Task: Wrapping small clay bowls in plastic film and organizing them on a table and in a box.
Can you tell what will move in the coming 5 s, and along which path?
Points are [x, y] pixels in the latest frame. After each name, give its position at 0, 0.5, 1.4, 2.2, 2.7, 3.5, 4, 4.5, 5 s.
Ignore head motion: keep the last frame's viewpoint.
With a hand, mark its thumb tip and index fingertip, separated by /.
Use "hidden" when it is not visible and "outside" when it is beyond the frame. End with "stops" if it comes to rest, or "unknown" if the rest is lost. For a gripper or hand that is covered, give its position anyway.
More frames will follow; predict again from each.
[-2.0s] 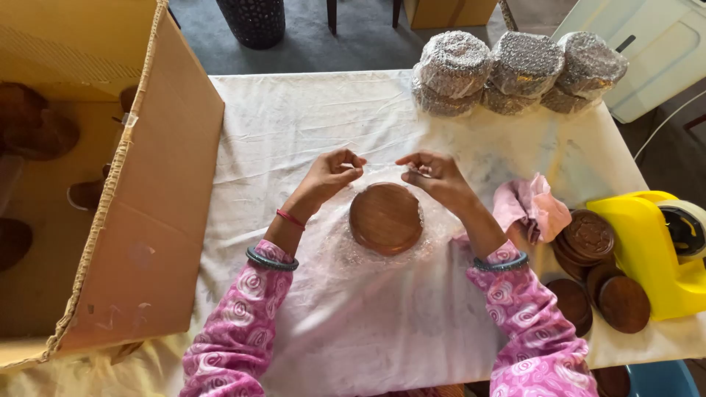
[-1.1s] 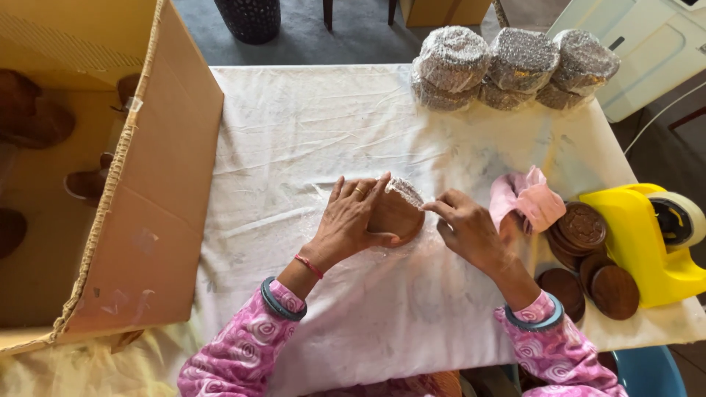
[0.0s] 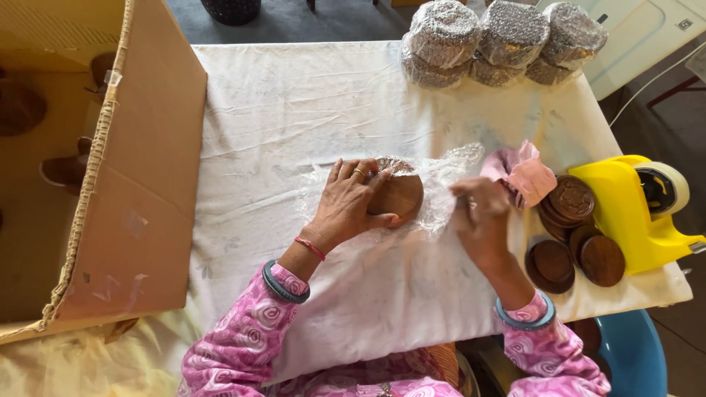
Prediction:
pink cloth: [521, 175] [521, 175] [521, 175] [521, 175] [521, 175] [521, 175] [521, 175] [521, 175] [521, 198]
left hand: [398, 220]/[388, 171] [398, 219]/[386, 168] [403, 213]/[383, 167] [384, 257]/[384, 173] [379, 204]/[382, 175] [387, 219]/[383, 181] [376, 207]/[382, 188] [403, 221]/[390, 160] [401, 222]/[388, 173]
right hand: [456, 201]/[449, 196] [412, 229]/[408, 223] [423, 220]/[413, 210] [403, 201]/[408, 202] [396, 232]/[402, 190] [406, 203]/[411, 205] [401, 210]/[412, 207] [403, 186]/[414, 169] [521, 212]/[517, 199]

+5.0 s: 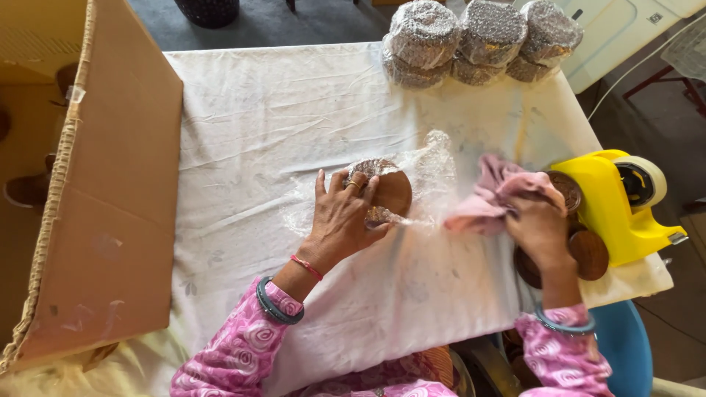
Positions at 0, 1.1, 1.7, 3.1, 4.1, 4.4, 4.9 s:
clear bubble wrap sheet: [384, 193] [382, 193] [374, 187] [377, 187] [366, 191] stops
pink cloth: [505, 196] [538, 234] stops
left hand: [389, 226]/[374, 177] [386, 226]/[372, 176] [391, 220]/[372, 176] [387, 218]/[373, 176] [392, 216]/[366, 164] [390, 217]/[367, 181] [395, 218]/[361, 155]
right hand: [505, 209]/[502, 196] [430, 241]/[427, 209] [387, 188]/[406, 165] [390, 215]/[378, 188] [391, 207]/[383, 183] [398, 210]/[389, 195] [392, 201]/[376, 172]

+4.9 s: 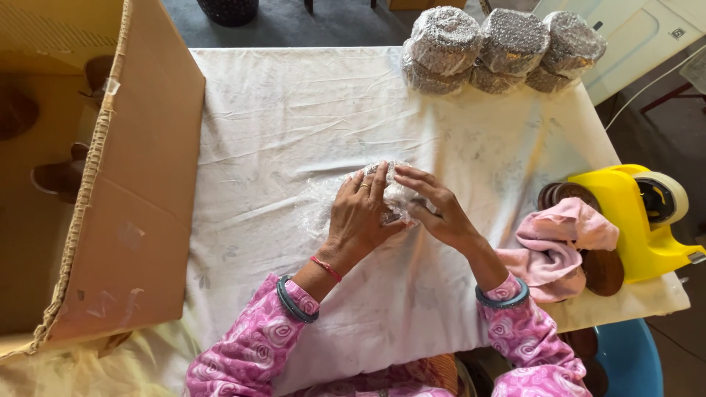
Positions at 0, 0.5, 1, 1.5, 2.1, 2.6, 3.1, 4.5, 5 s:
left hand: [411, 224]/[382, 159] [411, 231]/[396, 157] [412, 229]/[400, 179] [412, 230]/[396, 179] [409, 229]/[397, 178] [411, 227]/[397, 180] [411, 226]/[391, 157] [406, 225]/[388, 181] [374, 198]/[363, 165]
right hand: [409, 207]/[395, 177] [437, 185]/[421, 187] [435, 191]/[431, 184] [434, 193]/[462, 172] [421, 198]/[432, 175] [415, 212]/[404, 194] [410, 189]/[416, 181] [409, 182]/[411, 151] [374, 205]/[372, 170]

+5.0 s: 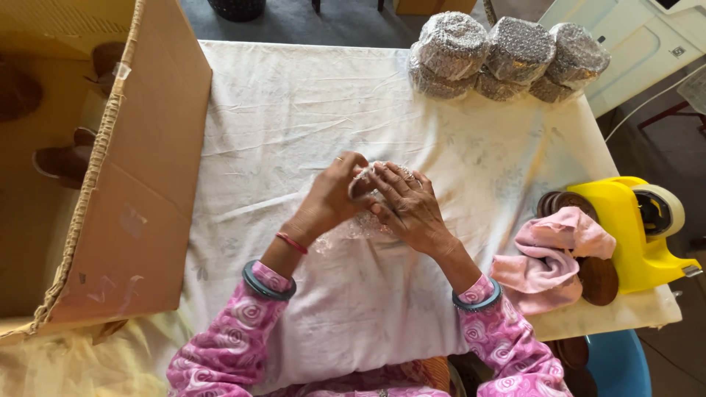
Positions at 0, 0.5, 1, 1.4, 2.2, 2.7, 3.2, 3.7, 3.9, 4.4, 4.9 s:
left hand: [374, 199]/[364, 166] [328, 229]/[313, 165] [336, 224]/[318, 173] [334, 191]/[342, 188] [338, 180]/[328, 153] [375, 213]/[356, 197] [354, 192]/[349, 184] [362, 200]/[361, 189] [367, 210]/[374, 197] [354, 203]/[341, 203] [364, 200]/[372, 194]
right hand: [373, 206]/[373, 171] [369, 207]/[370, 178] [370, 206]/[370, 178] [370, 207]/[368, 178] [379, 196]/[380, 191] [382, 195]/[381, 187] [384, 208]/[379, 179] [383, 210]/[382, 168] [388, 210]/[379, 170] [386, 207]/[375, 192] [377, 209]/[377, 186]

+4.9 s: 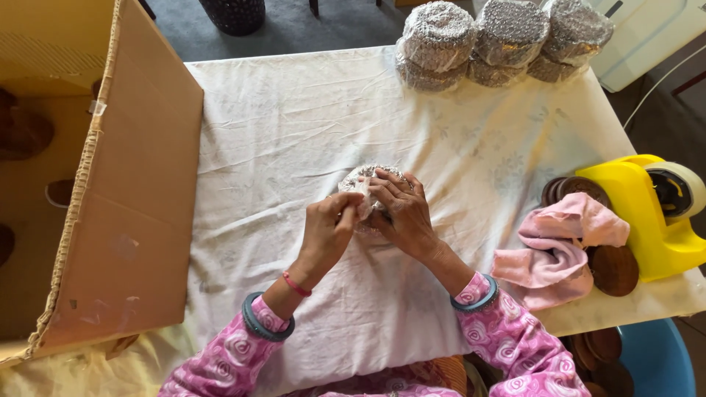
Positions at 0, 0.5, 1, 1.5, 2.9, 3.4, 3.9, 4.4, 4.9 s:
left hand: [353, 204]/[361, 196] [366, 208]/[365, 193] [366, 208]/[359, 173] [363, 193]/[373, 162] [366, 200]/[374, 163] [372, 205]/[358, 169] [372, 206]/[364, 172] [366, 200]/[358, 164] [365, 198]/[367, 173]
right hand: [370, 210]/[366, 187] [375, 215]/[370, 170] [404, 228]/[394, 167] [374, 208]/[390, 165] [381, 206]/[396, 178] [369, 204]/[372, 175] [379, 198]/[368, 183] [374, 192]/[370, 173] [383, 190]/[380, 185]

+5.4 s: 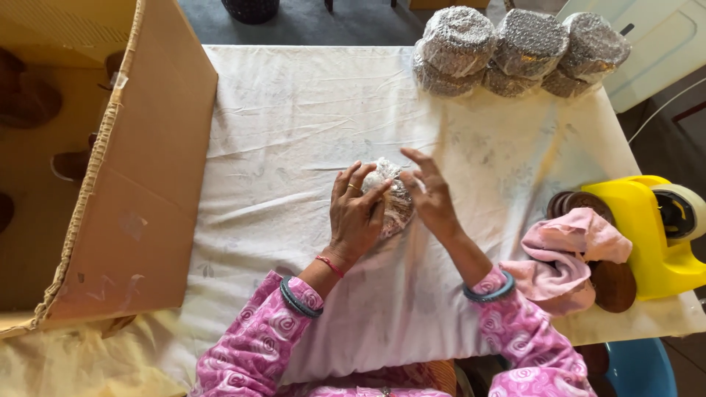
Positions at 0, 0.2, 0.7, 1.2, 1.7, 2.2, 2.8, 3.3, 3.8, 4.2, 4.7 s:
round brown bowl: [381, 200] [378, 199] [380, 199] [379, 199] [377, 198] [376, 195] [376, 192] stops
clear bubble wrap sheet: [383, 197] [380, 195] [379, 195] [377, 197] [375, 195] [376, 193] [374, 190] stops
left hand: [381, 198]/[391, 181] [384, 196]/[372, 168] [380, 201]/[368, 177] [360, 205]/[359, 203] [369, 202]/[370, 187] [378, 217]/[347, 176] [365, 225]/[352, 165] [369, 203]/[367, 172] [366, 202]/[371, 176] [393, 212]/[370, 175] [367, 200]/[377, 165]
right hand: [403, 173]/[402, 149] [391, 184]/[389, 153] [391, 188]/[378, 187] [394, 190]/[380, 189] [386, 190]/[378, 189] [375, 198]/[384, 174] [372, 197]/[379, 174] [379, 198]/[375, 178] [392, 191]/[389, 162] [387, 192]/[382, 181] [381, 200]/[383, 182]

